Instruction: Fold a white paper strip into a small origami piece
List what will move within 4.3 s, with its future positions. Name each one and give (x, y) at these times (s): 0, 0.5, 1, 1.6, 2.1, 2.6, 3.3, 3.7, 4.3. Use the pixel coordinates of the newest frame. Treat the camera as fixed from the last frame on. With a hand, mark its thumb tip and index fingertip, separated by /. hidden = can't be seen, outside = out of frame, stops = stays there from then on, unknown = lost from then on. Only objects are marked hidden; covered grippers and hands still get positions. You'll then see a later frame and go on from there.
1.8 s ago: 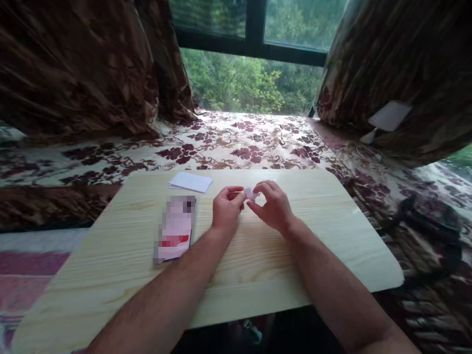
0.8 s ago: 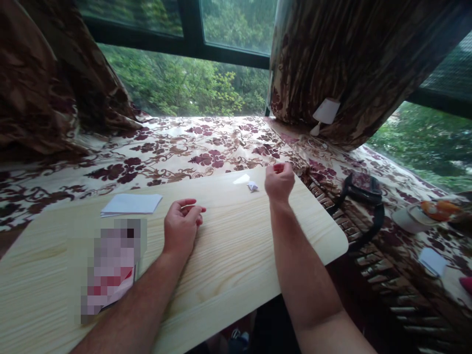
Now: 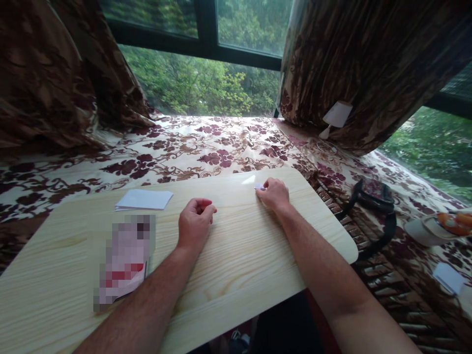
left hand: (215, 207)/(211, 204) (215, 208)/(211, 205) (215, 207)/(211, 205) (215, 207)/(211, 204) (215, 208)/(211, 204) (216, 209)/(215, 207) (213, 218)/(217, 214) (215, 219)/(219, 220) (206, 220)/(206, 215)
right hand: (259, 189)/(265, 188) (265, 185)/(262, 181) (259, 182)/(264, 183) (259, 182)/(265, 181) (258, 183)/(265, 182) (253, 192)/(267, 183) (233, 192)/(233, 196) (229, 195)/(232, 200) (230, 196)/(232, 197)

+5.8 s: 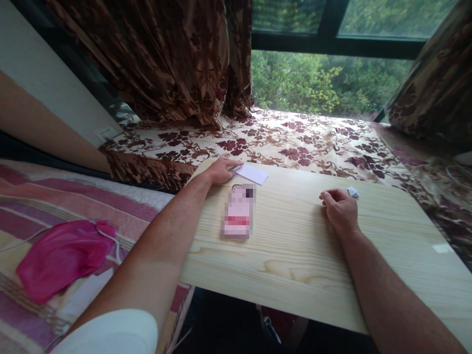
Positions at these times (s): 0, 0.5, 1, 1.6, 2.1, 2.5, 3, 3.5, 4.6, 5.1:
left hand: (233, 175)/(242, 164) (235, 173)/(243, 166) (235, 173)/(242, 164) (237, 175)/(242, 163) (236, 176)/(242, 164) (237, 175)/(243, 164) (239, 173)/(243, 166) (246, 174)/(254, 162) (247, 174)/(253, 166) (246, 173)/(249, 169)

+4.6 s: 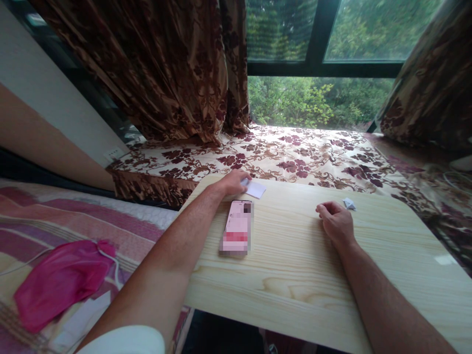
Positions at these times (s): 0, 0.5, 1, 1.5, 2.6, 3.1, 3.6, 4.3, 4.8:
white paper strip: (254, 188) (254, 186) (261, 179) (319, 213) (296, 194) (302, 193) (302, 193) (297, 192) (295, 192)
left hand: (246, 189)/(251, 181) (245, 189)/(248, 185) (257, 183)/(255, 177) (321, 218)/(315, 206) (315, 209)/(310, 211) (311, 210)/(306, 213) (311, 210)/(305, 213) (309, 206)/(302, 208) (308, 205)/(301, 206)
right hand: (318, 205)/(318, 209) (318, 205)/(318, 209) (319, 205)/(318, 209) (339, 200)/(330, 204) (314, 210)/(315, 214) (314, 211)/(314, 215) (319, 206)/(322, 212) (327, 194)/(320, 206) (333, 208)/(328, 198)

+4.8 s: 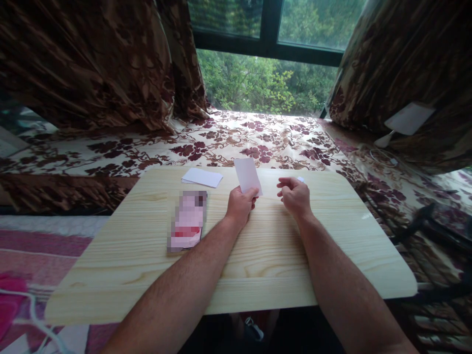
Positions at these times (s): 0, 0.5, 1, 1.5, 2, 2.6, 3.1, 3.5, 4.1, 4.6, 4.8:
white paper strip: (248, 177) (248, 177) (265, 185) (262, 196) (256, 189) (263, 182) (269, 207) (267, 200) stops
left hand: (260, 189)/(255, 191) (259, 188)/(255, 191) (269, 198)/(266, 204) (255, 186)/(253, 191) (249, 183)/(246, 187) (261, 193)/(258, 192) (265, 192)/(262, 193) (260, 190)/(257, 190) (260, 189)/(258, 190) (260, 189)/(258, 189) (259, 188)/(260, 187)
right hand: (285, 189)/(281, 180) (293, 191)/(285, 177) (273, 187)/(273, 192) (268, 196)/(273, 203) (273, 191)/(275, 191) (281, 184)/(284, 186) (277, 189)/(276, 185) (274, 191)/(275, 186) (271, 196)/(268, 189) (268, 199)/(266, 193) (268, 198)/(266, 192)

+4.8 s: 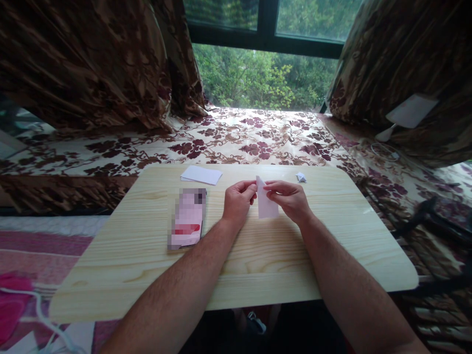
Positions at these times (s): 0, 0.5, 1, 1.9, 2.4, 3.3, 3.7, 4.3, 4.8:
left hand: (259, 184)/(259, 183) (269, 195)/(270, 189) (265, 190)/(269, 187) (267, 190)/(266, 183) (265, 190)/(265, 185) (269, 194)/(268, 189) (270, 194)/(268, 187) stops
right hand: (267, 194)/(265, 188) (272, 188)/(273, 177) (270, 189)/(270, 181) (270, 191)/(269, 184) (268, 191)/(271, 184) (272, 186)/(275, 182) (272, 186)/(273, 185) (271, 187)/(274, 192) (271, 188)/(274, 192)

